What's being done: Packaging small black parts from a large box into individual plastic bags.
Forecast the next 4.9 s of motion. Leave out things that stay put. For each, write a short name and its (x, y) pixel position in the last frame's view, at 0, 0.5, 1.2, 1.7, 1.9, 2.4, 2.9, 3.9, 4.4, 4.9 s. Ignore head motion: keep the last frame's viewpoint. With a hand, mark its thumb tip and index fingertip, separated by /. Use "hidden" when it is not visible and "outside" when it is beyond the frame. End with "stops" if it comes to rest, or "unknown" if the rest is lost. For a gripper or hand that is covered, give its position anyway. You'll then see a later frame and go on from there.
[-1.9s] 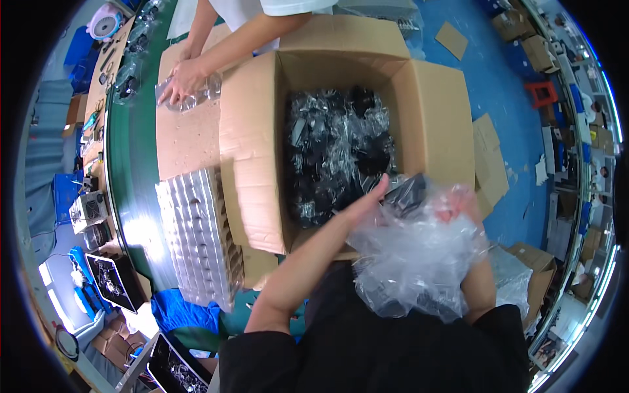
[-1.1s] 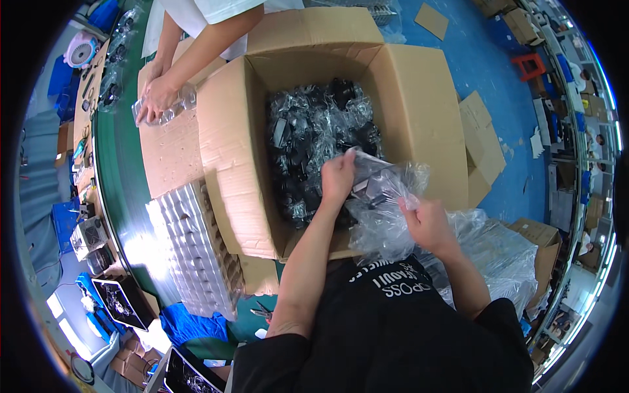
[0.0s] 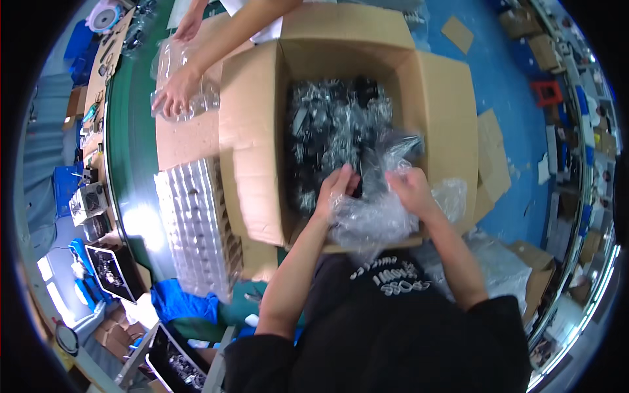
bunch of clear plastic bags: (378, 221) (382, 240) (401, 236) (401, 231) (407, 228) (407, 221) (401, 235) (394, 223) (458, 208) (434, 174)
black plastic part: (398, 152) (385, 185) (397, 192) (390, 188) (397, 190) (390, 178) (402, 188) hidden hidden hidden
left hand: (344, 158)/(353, 168) (376, 193)/(370, 176) (381, 186)/(385, 177) (401, 203)/(382, 170) (398, 204)/(382, 167) (392, 192)/(385, 177) (401, 183)/(399, 162) (352, 157)/(357, 158) (340, 208)/(333, 204) (302, 210)/(295, 205)
right hand: (395, 165)/(399, 179) (403, 208)/(400, 207) (433, 199)/(430, 203) (409, 192)/(409, 199) (418, 191)/(414, 194) (424, 180)/(410, 173) (426, 180)/(417, 181) (437, 205)/(438, 199) (470, 223)/(472, 216) (436, 168)/(440, 167)

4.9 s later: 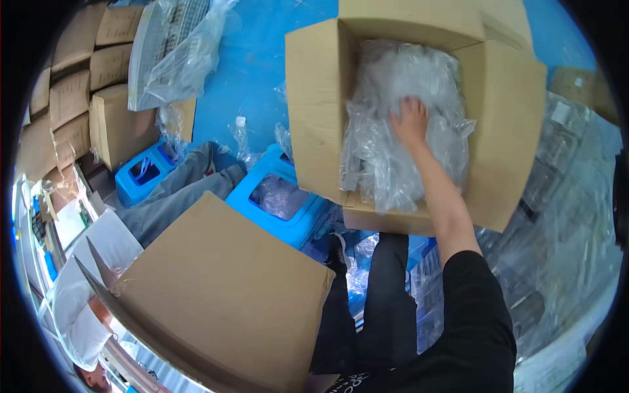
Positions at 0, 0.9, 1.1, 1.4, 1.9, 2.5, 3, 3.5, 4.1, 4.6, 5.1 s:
bunch of clear plastic bags: (408, 103) (280, 319) stops
black plastic part: hidden hidden (259, 315) (252, 334) (248, 352) (254, 382) (239, 355) (251, 369) (262, 372) (247, 381) (247, 367)
left hand: (263, 354)/(261, 350) (256, 334)/(239, 323) (263, 320)/(248, 308) (255, 340)/(241, 331) (258, 356)/(260, 355) (239, 371)/(242, 375) (245, 367)/(227, 348) (236, 361)/(234, 356) (227, 351)/(233, 350) (242, 381)/(240, 371) (248, 374)/(235, 354)
right hand: (393, 103)/(399, 92) (367, 355)/(339, 300) outside/(244, 390) (251, 335)/(258, 329) (248, 358)/(264, 363) (233, 379)/(242, 377) (216, 345)/(213, 335) (229, 360)/(227, 348) (237, 359)/(241, 354) (219, 368)/(219, 360) (209, 355)/(218, 352)

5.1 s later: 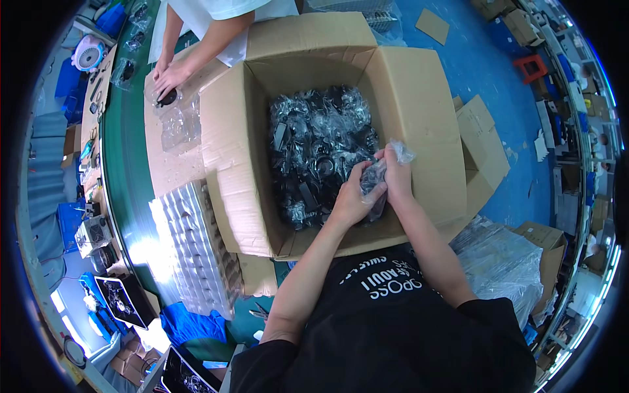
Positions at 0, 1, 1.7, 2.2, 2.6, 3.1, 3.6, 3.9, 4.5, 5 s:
bunch of clear plastic bags: hidden (376, 209) (367, 220) (365, 191) (375, 213) (384, 206) (378, 180) (385, 193) (409, 188) (396, 188)
black plastic part: hidden hidden hidden hidden hidden (363, 152) (349, 168) (360, 172) (368, 175) hidden
left hand: (381, 189)/(372, 170) (339, 155)/(333, 151) (369, 150)/(374, 134) (328, 133)/(334, 135) (366, 156)/(367, 151) (352, 137)/(356, 141) (324, 134)/(325, 140) (333, 140)/(330, 142) (331, 149)/(331, 147) (351, 133)/(343, 131)
right hand: (391, 146)/(382, 154) (378, 194)/(376, 198) (379, 183)/(372, 185) (368, 180)/(366, 170) (375, 220)/(372, 207) (387, 201)/(383, 208) (357, 194)/(363, 182) (379, 188)/(381, 189) (404, 190)/(406, 188) (400, 199)/(402, 189)

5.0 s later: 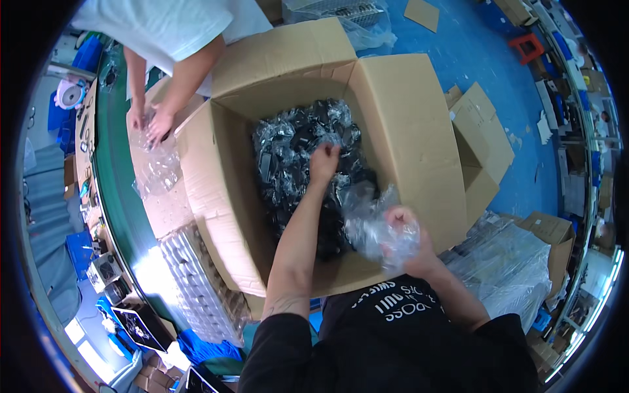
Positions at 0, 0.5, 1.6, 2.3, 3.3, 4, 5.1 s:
bunch of clear plastic bags: (381, 231) (387, 253) (386, 250) (376, 252) (365, 264) (375, 259) (361, 240)
black plastic part: hidden (341, 134) (339, 207) hidden hidden hidden hidden
black plastic part: hidden hidden hidden (316, 142) (348, 239) (361, 232) hidden
left hand: (337, 151)/(329, 149) (351, 154)/(335, 128) (290, 164)/(294, 164) (317, 149)/(320, 150) (294, 173)/(308, 170) (270, 170)/(281, 166) (275, 162)/(285, 166)
right hand: (387, 242)/(389, 231) (406, 243)/(399, 235) (382, 253)/(385, 243) (393, 248)/(384, 238) (375, 243)/(371, 237) (391, 245)/(390, 243) (370, 224)/(362, 212)

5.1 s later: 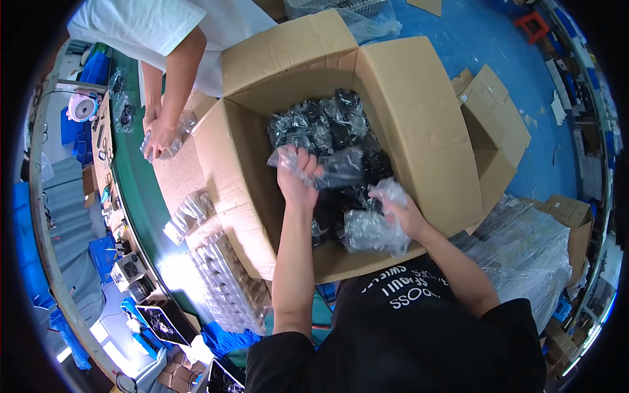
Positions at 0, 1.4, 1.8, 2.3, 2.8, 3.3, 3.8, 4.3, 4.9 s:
bunch of clear plastic bags: (377, 222) (402, 211) (395, 231) (380, 240) (384, 230) (377, 231) (384, 224) (405, 207) (413, 234)
black plastic part: (340, 169) (360, 153) hidden hidden hidden hidden hidden hidden hidden
black plastic part: hidden hidden hidden (339, 149) (328, 190) (352, 191) (367, 197) (382, 200) (399, 204)
left hand: (290, 150)/(300, 152) (357, 161)/(355, 154) (359, 130)/(356, 133) (344, 152)/(339, 150) (294, 168)/(308, 166) (330, 188)/(336, 185) (325, 170)/(343, 176) (340, 162)/(347, 172) (367, 197)/(369, 194)
right hand: (386, 206)/(378, 195) (415, 218)/(421, 209) (410, 234)/(408, 229) (399, 233)/(396, 227) (389, 214)/(386, 202) (377, 208)/(375, 192) (397, 201)/(399, 186) (405, 191)/(401, 177) (432, 206)/(427, 189)

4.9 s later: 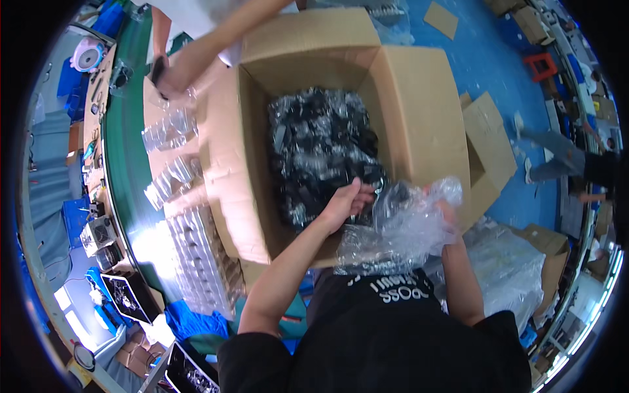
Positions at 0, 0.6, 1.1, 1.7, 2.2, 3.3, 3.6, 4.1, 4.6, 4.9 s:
bunch of clear plastic bags: (405, 231) (421, 216) (389, 234) (389, 228) (387, 230) (359, 229) (378, 219) (392, 214) (385, 223) (388, 221)
black plastic part: (395, 199) (419, 183) (381, 188) (342, 156) hidden hidden hidden hidden hidden hidden
black plastic part: hidden hidden hidden hidden (321, 141) (356, 184) (356, 182) (379, 175) (361, 162) hidden
left hand: (363, 189)/(365, 187) (371, 187)/(380, 186) (372, 177)/(380, 169) (338, 164)/(335, 153) (334, 159)/(329, 149) (332, 177)/(335, 180) (341, 162)/(350, 162) (300, 159)/(319, 161) (358, 171)/(381, 178) (352, 147)/(364, 150)
right hand: (427, 206)/(424, 189) (426, 194)/(418, 186) (406, 199)/(401, 181) (400, 234)/(394, 222) (404, 227)/(399, 212) (376, 188)/(369, 187) (378, 197)/(377, 197) (402, 186)/(405, 197) (389, 208)/(393, 195) (415, 222)/(418, 202)

